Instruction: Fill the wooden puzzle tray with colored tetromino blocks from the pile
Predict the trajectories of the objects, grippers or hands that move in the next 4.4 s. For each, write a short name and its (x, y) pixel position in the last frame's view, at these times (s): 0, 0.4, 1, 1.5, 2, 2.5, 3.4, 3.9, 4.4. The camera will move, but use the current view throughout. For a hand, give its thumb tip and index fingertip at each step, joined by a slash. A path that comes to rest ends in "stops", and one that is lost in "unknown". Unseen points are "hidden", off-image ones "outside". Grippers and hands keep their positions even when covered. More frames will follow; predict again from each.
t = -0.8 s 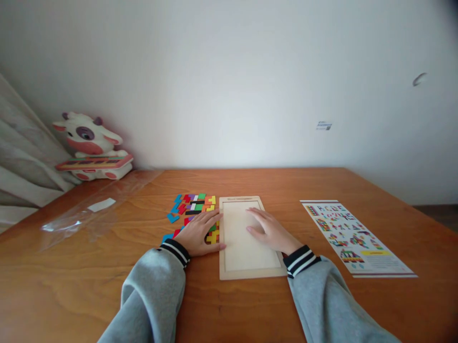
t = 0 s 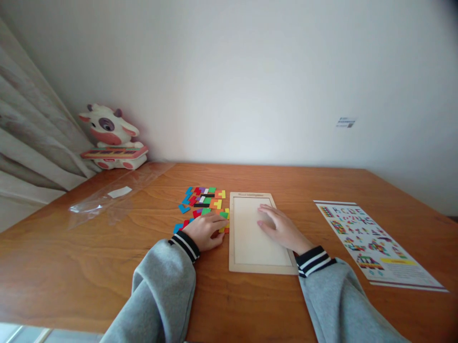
yellow T-shaped block: (225, 230) (230, 236) (239, 245) (247, 254) stops
left hand: (220, 232)/(229, 227) (218, 224)/(227, 225) (250, 263)/(254, 254) (250, 267)/(248, 247) (241, 256)/(253, 252) (227, 222)/(233, 216) (228, 230)/(234, 226) (231, 231)/(234, 223) (227, 219)/(229, 218)
right hand: (260, 222)/(257, 211) (260, 222)/(257, 211) (261, 222)/(257, 212) (260, 224)/(257, 214) (258, 226)/(256, 214) (262, 223)/(258, 213) (271, 218)/(266, 207) (268, 218)/(266, 207) (249, 249)/(249, 249)

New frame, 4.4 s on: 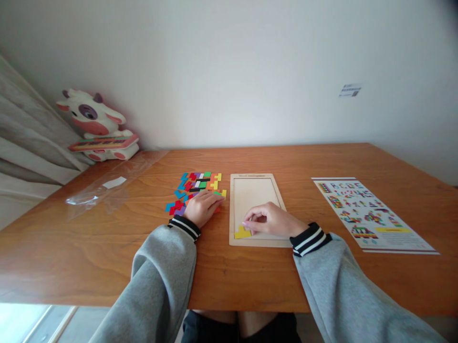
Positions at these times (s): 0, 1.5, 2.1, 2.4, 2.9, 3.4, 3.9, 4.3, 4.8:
yellow T-shaped block: hidden (240, 214) (238, 220) (236, 223) (237, 225) stops
left hand: (222, 201)/(224, 200) (235, 200)/(233, 199) (233, 205)/(234, 206) (233, 206)/(234, 205) (233, 206)/(234, 205) (220, 198)/(221, 193) (220, 198)/(222, 192) (226, 199)/(224, 190) (227, 202)/(229, 194)
right hand: (243, 227)/(244, 228) (240, 215)/(235, 208) (237, 218)/(236, 214) (236, 220)/(235, 218) (237, 224)/(235, 219) (244, 233)/(237, 221) (245, 232)/(236, 221) (243, 221)/(237, 216) (243, 219)/(237, 215)

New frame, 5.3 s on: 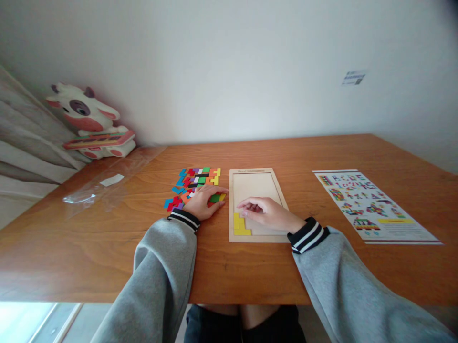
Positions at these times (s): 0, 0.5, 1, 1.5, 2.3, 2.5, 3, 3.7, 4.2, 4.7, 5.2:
yellow T-shaped block: (222, 197) (223, 201) (233, 202) (240, 206) (248, 208) (250, 214) (256, 227) (256, 225) (260, 231) (256, 222) (252, 218)
left hand: (223, 201)/(227, 193) (228, 202)/(228, 190) (238, 206)/(232, 204) (246, 212)/(239, 208) (242, 213)/(239, 206) (239, 211)/(239, 206) (239, 211)/(239, 210) stops
right hand: (242, 213)/(237, 210) (243, 212)/(238, 209) (242, 209)/(239, 202) (240, 209)/(243, 208) (247, 207)/(248, 202) (249, 215)/(246, 207) (253, 223)/(258, 217) (255, 229)/(255, 220) (255, 230)/(254, 222) (257, 226)/(257, 217) (259, 220)/(245, 214)

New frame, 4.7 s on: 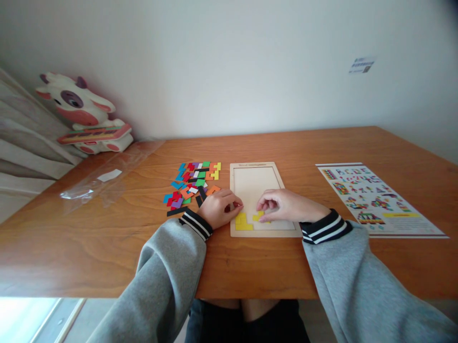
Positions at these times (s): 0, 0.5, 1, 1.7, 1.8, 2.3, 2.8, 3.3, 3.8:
yellow T-shaped block: (258, 216) (255, 213) (250, 213) stops
yellow T-shaped block: (215, 175) (215, 175) (215, 175) (215, 175) (215, 175) (215, 175) (215, 175) (218, 178) (223, 186)
left hand: (241, 206)/(241, 208) (240, 206)/(241, 206) (239, 206)/(242, 206) (240, 205)/(242, 206) (239, 206)/(242, 206) (234, 198)/(236, 198) (221, 191)/(221, 180) (221, 192)/(225, 187) (222, 193)/(227, 191)
right hand: (259, 221)/(258, 212) (261, 214)/(246, 209) (255, 213)/(248, 210) (253, 210)/(249, 206) (252, 208)/(249, 206) (255, 200)/(249, 201) (257, 196)/(251, 195) (256, 197)/(250, 198) (255, 198)/(250, 199)

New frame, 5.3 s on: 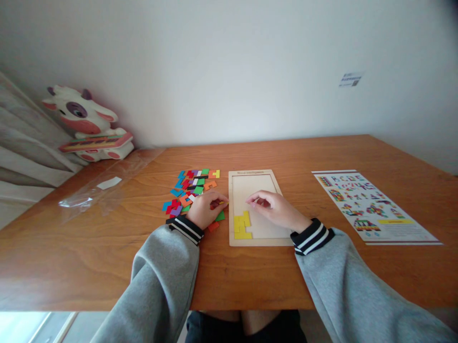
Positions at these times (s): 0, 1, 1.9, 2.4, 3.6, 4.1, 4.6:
yellow T-shaped block: (220, 201) (256, 226) (253, 232) stops
yellow T-shaped block: (217, 173) (217, 173) (217, 173) (217, 173) (217, 183) (220, 178) (217, 182)
left hand: (227, 204)/(227, 204) (243, 215)/(247, 213) (245, 220)/(247, 219) (247, 224)/(252, 218) (219, 191)/(219, 191) (220, 193)/(222, 188) (223, 195)/(225, 189)
right hand: (251, 205)/(247, 204) (251, 225)/(257, 217) (252, 235)/(251, 222) (249, 208)/(255, 214) (250, 205)/(253, 210) stops

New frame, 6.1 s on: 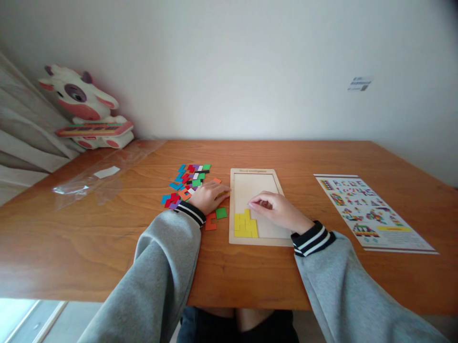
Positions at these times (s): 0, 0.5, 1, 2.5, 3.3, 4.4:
yellow T-shaped block: hidden (225, 192) (224, 190) (254, 208) (255, 211) (256, 212)
left hand: (227, 194)/(230, 192) (226, 193)/(228, 188) (226, 193)/(225, 188) (249, 216)/(250, 212) (236, 215)/(230, 209) (212, 229)/(208, 220)
right hand: (251, 206)/(250, 208) (252, 205)/(250, 207) (251, 204)/(250, 207) (254, 207)/(256, 205) (255, 204)/(255, 207) (258, 200)/(257, 201)

